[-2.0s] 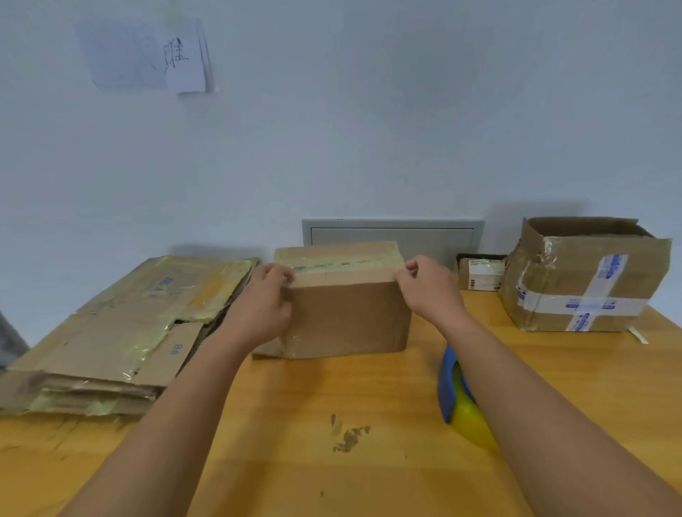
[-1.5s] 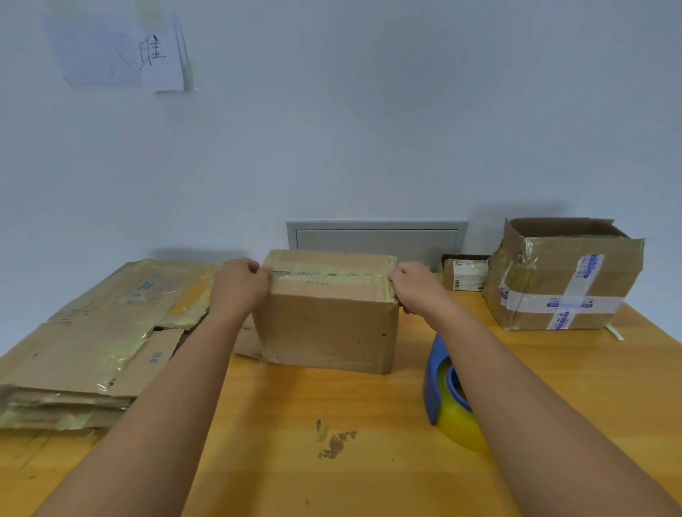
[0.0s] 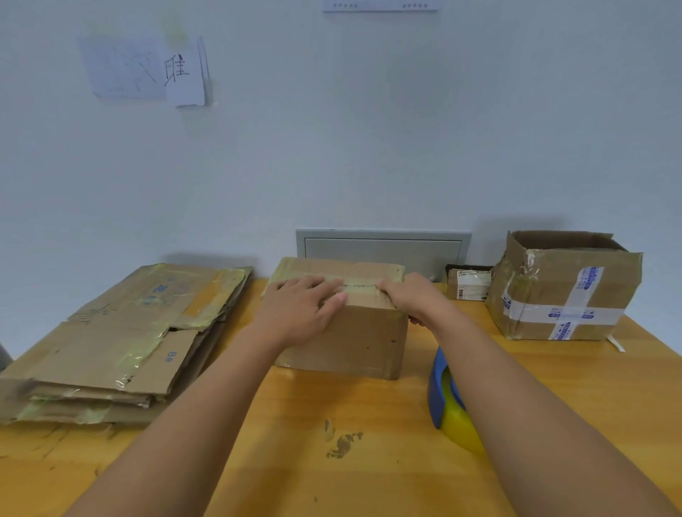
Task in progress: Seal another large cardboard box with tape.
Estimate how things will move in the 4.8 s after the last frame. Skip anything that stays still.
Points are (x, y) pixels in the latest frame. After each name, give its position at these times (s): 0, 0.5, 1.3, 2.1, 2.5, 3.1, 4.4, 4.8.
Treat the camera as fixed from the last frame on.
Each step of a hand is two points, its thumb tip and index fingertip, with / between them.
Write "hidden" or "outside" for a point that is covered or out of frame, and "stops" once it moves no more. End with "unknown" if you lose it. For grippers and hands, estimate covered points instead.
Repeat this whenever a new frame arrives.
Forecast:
cardboard box with white shipping label: (341, 318) (336, 310) (340, 292) (332, 280) (436, 270) (603, 364) (596, 333) (571, 331)
left hand: (341, 292)/(341, 278) (307, 276)/(276, 251) (286, 323)/(273, 303) (292, 259)/(267, 261) (411, 256)/(376, 239) (628, 399)/(580, 326) (599, 367)/(614, 311) (591, 373)/(591, 315)
right hand: (379, 278)/(392, 299) (387, 280)/(393, 295) (381, 328)/(398, 311) (378, 273)/(385, 259) (537, 271)/(533, 265) outside (609, 401)/(651, 344) (612, 394)/(656, 346)

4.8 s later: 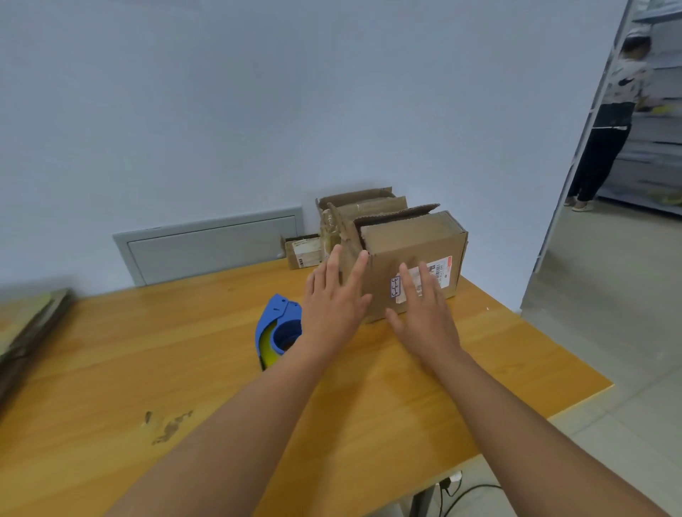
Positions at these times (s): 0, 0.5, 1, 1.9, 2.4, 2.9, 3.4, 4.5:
cardboard box with blue print and orange patch: (23, 318) (23, 318) (23, 318) outside outside (105, 287) (125, 297) (123, 296)
left hand: (368, 296)/(358, 252) (179, 334)/(160, 298) outside outside outside outside outside/(14, 288) outside/(15, 254)
right hand: (386, 307)/(404, 263) (225, 319)/(242, 270) (43, 393)/(60, 341) (52, 426)/(78, 389) (132, 352)/(178, 315) (142, 272)/(213, 236) (146, 269)/(205, 216) (131, 259)/(160, 217)

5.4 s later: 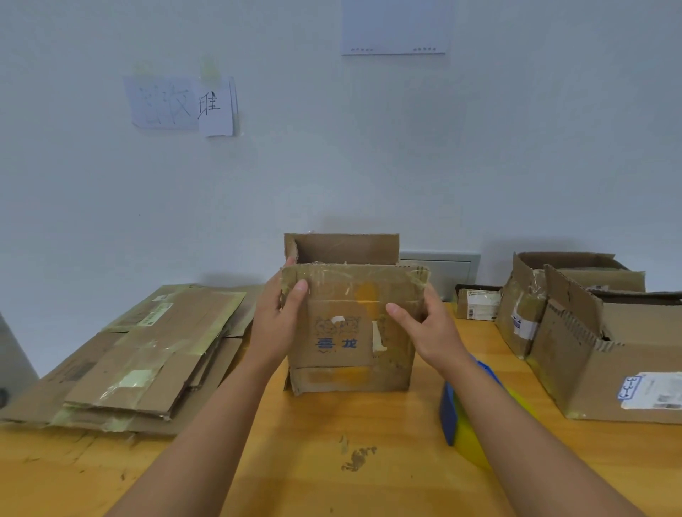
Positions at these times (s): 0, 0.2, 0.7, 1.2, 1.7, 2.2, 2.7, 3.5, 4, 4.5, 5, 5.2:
cardboard box with blue print and orange patch: (350, 318) (351, 320) (351, 319) (350, 324) (352, 324) (346, 329) (343, 341) (335, 340) (337, 341) stops
left hand: (304, 280)/(299, 256) (309, 282)/(290, 254) (303, 281)/(313, 284) (302, 285)/(283, 263) (302, 284)/(288, 267) (305, 286)/(296, 270) (296, 312)/(286, 292) (297, 307)/(296, 296) (338, 331)/(324, 299) (341, 343)/(332, 299) stops
right hand: (384, 303)/(400, 280) (386, 304)/(404, 276) (406, 294)/(423, 277) (409, 287)/(420, 268) (404, 279)/(399, 278) (402, 303)/(393, 305) (391, 309)/(401, 297) (374, 308)/(379, 284) (351, 314)/(354, 292) (339, 338)/(348, 297) (341, 340)/(354, 298) (356, 331)/(377, 287)

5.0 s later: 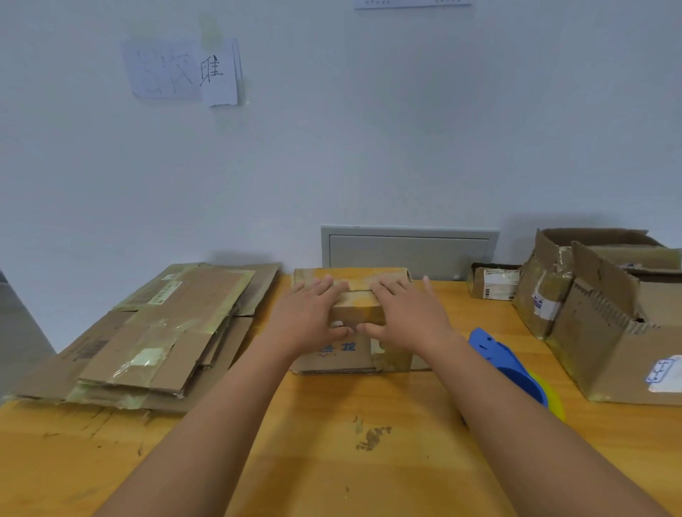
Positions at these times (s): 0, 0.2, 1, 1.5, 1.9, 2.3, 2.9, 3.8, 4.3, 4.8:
cardboard box with blue print and orange patch: (352, 320) (354, 321) (361, 317) (374, 316) (385, 321) (391, 326) (401, 339) (395, 336) stops
blue tape dispenser with yellow tape roll: (511, 375) (511, 375) (611, 428) (656, 442) (672, 448) outside (433, 270) (555, 264) (557, 257) (533, 254)
left hand: (355, 325)/(348, 277) (356, 325)/(347, 279) (364, 323)/(359, 279) (380, 331)/(374, 280) (391, 334)/(387, 286) (396, 337)/(393, 288) (401, 342)/(384, 293) (401, 291)/(392, 275) (408, 263)/(411, 270) (402, 267)/(403, 267)
right hand: (355, 320)/(367, 277) (371, 311)/(393, 266) (512, 345)/(521, 312) (534, 342)/(543, 338) (526, 354)/(554, 342) (529, 282)/(550, 258) (444, 242)/(440, 220) (490, 234)/(483, 213) (489, 232)/(479, 213) (480, 231)/(468, 212)

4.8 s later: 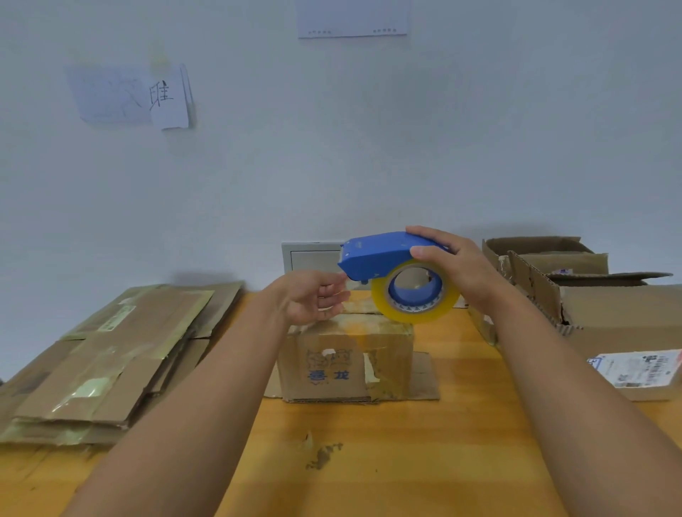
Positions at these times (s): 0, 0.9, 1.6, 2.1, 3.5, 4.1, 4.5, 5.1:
blue tape dispenser with yellow tape roll: (405, 276) (400, 266) (373, 282) (369, 283) (367, 282) (368, 280) (366, 278) (398, 279)
left hand: (347, 283)/(349, 282) (285, 274)/(288, 274) (271, 301)/(274, 301) (269, 296)/(268, 295) (317, 317)/(296, 292) (318, 316)/(308, 281) (315, 309)/(308, 285) (318, 313)/(310, 291)
right hand: (413, 246)/(404, 229) (396, 237)/(388, 218) (356, 257)/(352, 239) (351, 258)/(347, 241) (348, 259)/(348, 234) (367, 249)/(375, 226) (373, 246)/(371, 230) (409, 248)/(399, 232)

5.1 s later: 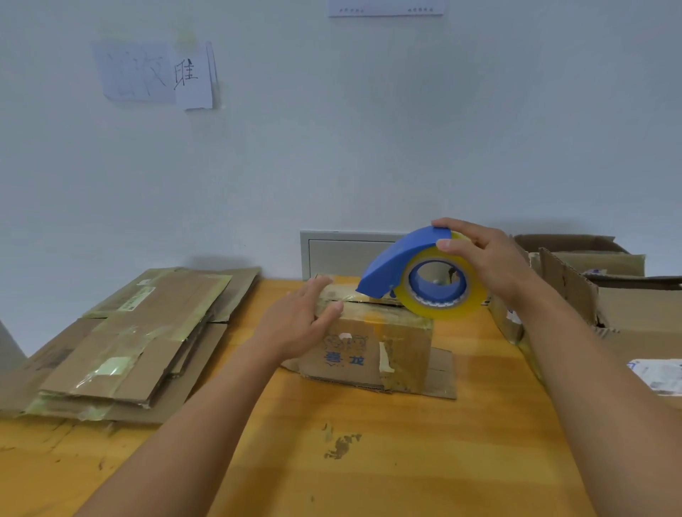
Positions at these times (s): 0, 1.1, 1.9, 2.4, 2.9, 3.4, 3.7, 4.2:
cardboard box with blue print and orange patch: (364, 339) (366, 335) (361, 356) (355, 362) (355, 353) (358, 340) (360, 340) (359, 333)
blue tape dispenser with yellow tape roll: (426, 272) (418, 272) (477, 318) (486, 345) (482, 357) (456, 368) (490, 409) (498, 435)
left hand: (340, 303)/(332, 280) (372, 327)/(359, 291) (348, 346)/(354, 309) (407, 391)/(380, 316) (414, 369)/(394, 313) (397, 354)/(403, 323) (400, 356)/(400, 315) (386, 336)/(402, 307)
right hand: (440, 240)/(430, 223) (417, 238)/(411, 223) (486, 281)/(481, 260) (513, 324)/(505, 288) (499, 344)/(503, 300) (471, 370)/(479, 318) (509, 421)/(513, 360) (514, 438)/(519, 380)

